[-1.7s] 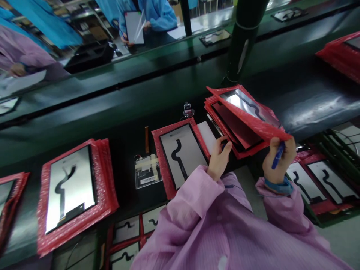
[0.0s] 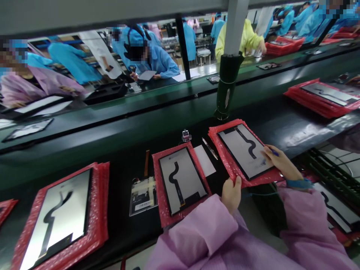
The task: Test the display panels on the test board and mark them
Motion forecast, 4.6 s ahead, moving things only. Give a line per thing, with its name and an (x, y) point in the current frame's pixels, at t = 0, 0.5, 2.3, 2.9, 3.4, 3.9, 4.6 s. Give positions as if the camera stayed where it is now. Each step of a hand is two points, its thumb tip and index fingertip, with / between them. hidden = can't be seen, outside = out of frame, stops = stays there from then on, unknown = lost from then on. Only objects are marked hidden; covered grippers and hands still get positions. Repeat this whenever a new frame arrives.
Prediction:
blue marker pen: (274, 153) (297, 176) (263, 172) (273, 138) (275, 153) (270, 150) (262, 146)
small blue pen cap: hidden hidden hidden (221, 156) (224, 156) (212, 163) (203, 214)
stack of display panels in red sleeves: (243, 152) (260, 159) (242, 138) (233, 140) (236, 143) stops
left hand: (239, 176)/(242, 183) (239, 177)/(234, 183) unknown
right hand: (262, 147)/(263, 148) (283, 165)/(287, 165) (257, 161)/(264, 160) (264, 131)/(263, 135) (266, 146)/(266, 149) unknown

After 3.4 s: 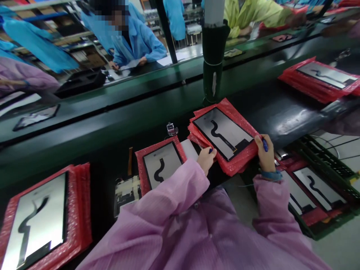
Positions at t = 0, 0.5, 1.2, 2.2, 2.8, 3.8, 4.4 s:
blue marker pen: (265, 145) (261, 142) (254, 137) (217, 187) (201, 193) (186, 140) (198, 142)
small blue pen cap: (211, 151) (196, 160) (185, 215) (180, 219) hidden hidden hidden
left hand: (219, 149)/(213, 155) (206, 157)/(206, 159) (184, 213)/(193, 213) (176, 220)/(188, 217) (162, 221)/(166, 187) (165, 208)/(158, 195) (163, 200)/(158, 190)

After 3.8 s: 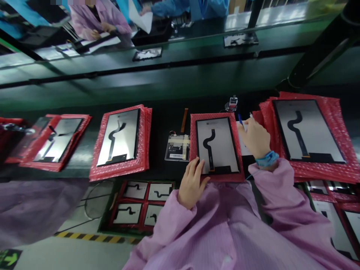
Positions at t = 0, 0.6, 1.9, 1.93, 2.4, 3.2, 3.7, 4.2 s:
blue marker pen: (241, 122) (254, 130) stops
orange test ribbon cable: (184, 121) (184, 121) (184, 113) (184, 112) (188, 119) (197, 131) (198, 134) (199, 135)
left hand: (207, 174)/(204, 160) (206, 167)/(204, 156) (186, 111)/(188, 116) (186, 111)/(189, 116) (191, 116)/(192, 120) (198, 133)/(198, 136) (200, 137)/(199, 140) (201, 137)/(198, 140)
right hand: (238, 125)/(242, 126) (222, 165)/(222, 144) (206, 142)/(207, 127) (206, 143)/(207, 127) (202, 140)/(208, 116) (205, 133)/(208, 138) (204, 136)/(207, 141) (203, 137)/(206, 142)

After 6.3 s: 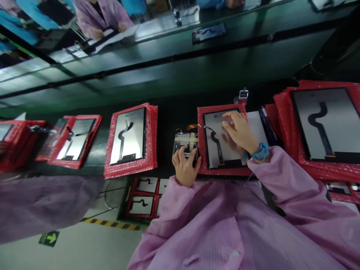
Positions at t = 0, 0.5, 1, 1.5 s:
display panel with black flex cable: (226, 140) (226, 140) (197, 139) (190, 140)
left hand: (198, 156)/(196, 149) (212, 160)/(210, 150) (182, 136)/(194, 130) (179, 134)/(183, 131)
right hand: (225, 123)/(222, 119) (240, 156)/(246, 144) (206, 171)/(204, 145) (200, 177)/(194, 163)

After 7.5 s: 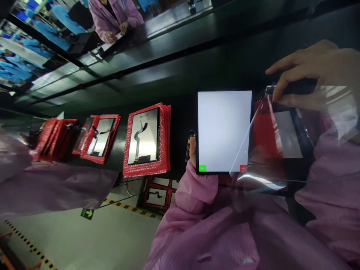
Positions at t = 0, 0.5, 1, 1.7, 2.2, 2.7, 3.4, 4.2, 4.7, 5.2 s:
display panel with black flex cable: hidden (226, 131) (243, 131) (244, 132) (244, 135) (245, 138) (244, 141) (244, 141) (243, 141) (249, 138)
red bubble-wrap sleeve: (265, 143) (265, 143) (265, 143) (265, 143) (265, 143) (265, 143) (265, 143) (265, 143) (252, 146) (262, 143)
orange test ribbon cable: hidden hidden (209, 122) (209, 122) (209, 122) (212, 127) (216, 133) (205, 119) stops

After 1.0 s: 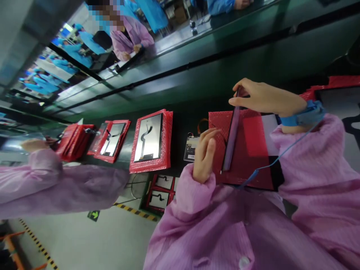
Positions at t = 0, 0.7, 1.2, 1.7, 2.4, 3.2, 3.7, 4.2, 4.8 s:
display panel with black flex cable: (232, 131) (234, 133) (236, 136) (237, 139) (236, 141) (236, 141) (235, 141) (236, 137) (193, 139)
red bubble-wrap sleeve: (241, 149) (241, 149) (241, 149) (241, 149) (241, 149) (241, 149) (237, 143) (240, 138) (194, 142)
orange test ribbon cable: (202, 123) (202, 123) (202, 123) (206, 128) (211, 134) (201, 122) stops
left hand: (212, 139)/(219, 134) (204, 160)/(207, 152) (213, 167)/(215, 154) (216, 166)/(218, 152) (210, 134)/(211, 139) (187, 128)/(190, 123) (230, 168)/(226, 151) (230, 167)/(208, 144) (176, 149)/(175, 145)

